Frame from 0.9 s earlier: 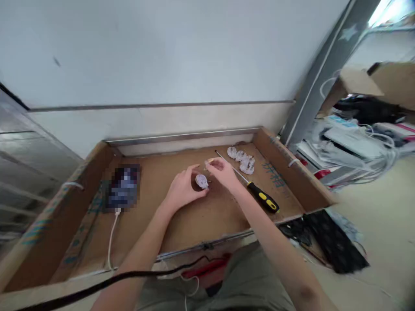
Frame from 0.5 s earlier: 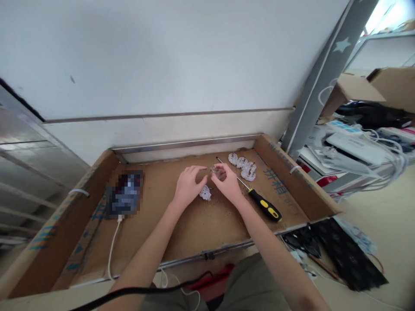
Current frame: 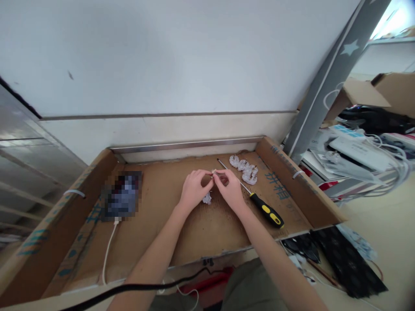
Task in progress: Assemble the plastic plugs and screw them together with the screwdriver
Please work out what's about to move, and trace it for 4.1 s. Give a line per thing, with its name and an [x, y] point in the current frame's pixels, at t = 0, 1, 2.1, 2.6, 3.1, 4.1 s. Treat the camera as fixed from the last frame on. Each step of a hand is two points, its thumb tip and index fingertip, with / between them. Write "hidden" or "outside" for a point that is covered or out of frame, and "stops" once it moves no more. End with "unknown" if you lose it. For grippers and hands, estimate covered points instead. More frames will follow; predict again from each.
black and yellow screwdriver: [256, 200] [256, 200] [256, 200] [249, 194] [308, 189] [309, 183]
clear round plastic plug cover: [219, 176] [222, 172] [218, 175] [234, 198] [225, 195] [225, 194]
left hand: [212, 180]/[212, 177] [203, 177]/[204, 172] [215, 181]/[216, 179] [228, 200]/[229, 197] stops
right hand: [215, 177]/[216, 173] [224, 170]/[222, 167] [219, 174]/[217, 168] [247, 204]/[242, 191] [300, 190]/[315, 178] [334, 150]/[324, 162]

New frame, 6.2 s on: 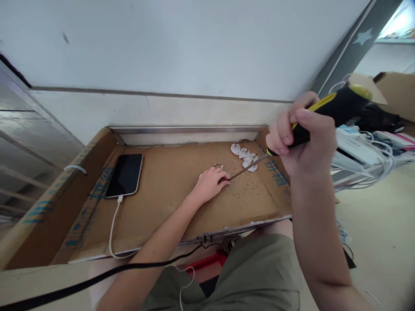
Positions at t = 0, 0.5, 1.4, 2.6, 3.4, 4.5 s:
black and yellow screwdriver: [298, 135] [303, 134] [278, 120] [288, 126] stops
right hand: [295, 110]/[301, 124] [362, 136]/[296, 123] [302, 78]/[266, 113] [331, 82]/[286, 117] [340, 81]/[287, 118] [330, 83]/[288, 119]

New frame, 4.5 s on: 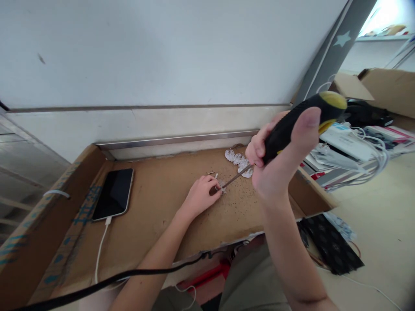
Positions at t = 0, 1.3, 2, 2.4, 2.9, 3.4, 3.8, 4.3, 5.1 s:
black and yellow screwdriver: [276, 143] [274, 140] [253, 132] [242, 132] [222, 123] [246, 128] [246, 136] hidden hidden
right hand: [310, 101]/[273, 135] [294, 98]/[270, 136] [272, 81]/[240, 125] [237, 98]/[232, 123] [207, 80]/[215, 111] [249, 113]/[233, 84] [226, 118]/[232, 106] unknown

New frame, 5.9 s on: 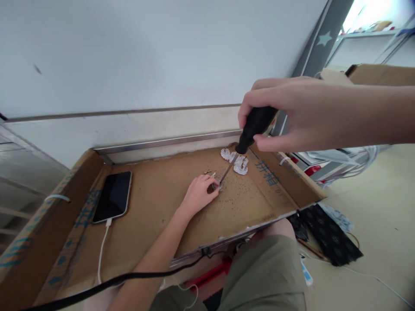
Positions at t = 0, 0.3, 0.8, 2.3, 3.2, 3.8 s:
right hand: [258, 139]/[244, 130] [253, 136]/[246, 129] [259, 135]/[251, 125] [245, 122]/[244, 119] [266, 124]/[246, 113] [261, 132]/[243, 124]

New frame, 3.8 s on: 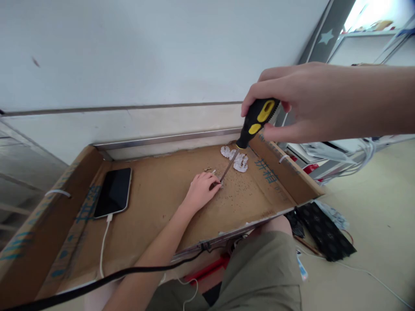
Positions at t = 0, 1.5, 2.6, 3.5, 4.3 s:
black and yellow screwdriver: [248, 134] [249, 135] [247, 134] [253, 129] [245, 187]
left hand: [220, 185]/[220, 185] [217, 185]/[217, 185] [221, 185]/[219, 186] [217, 182]/[214, 182] [199, 174]/[197, 174]
right hand: [263, 128]/[246, 119] [264, 129]/[248, 118] [260, 130]/[245, 118] [270, 123]/[253, 106] [252, 200]/[253, 194]

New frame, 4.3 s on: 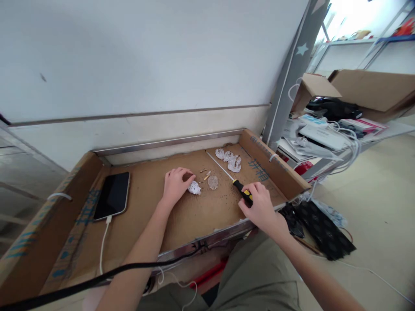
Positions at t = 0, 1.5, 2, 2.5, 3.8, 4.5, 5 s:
right hand: [245, 197]/[245, 191] [241, 186]/[246, 185] stops

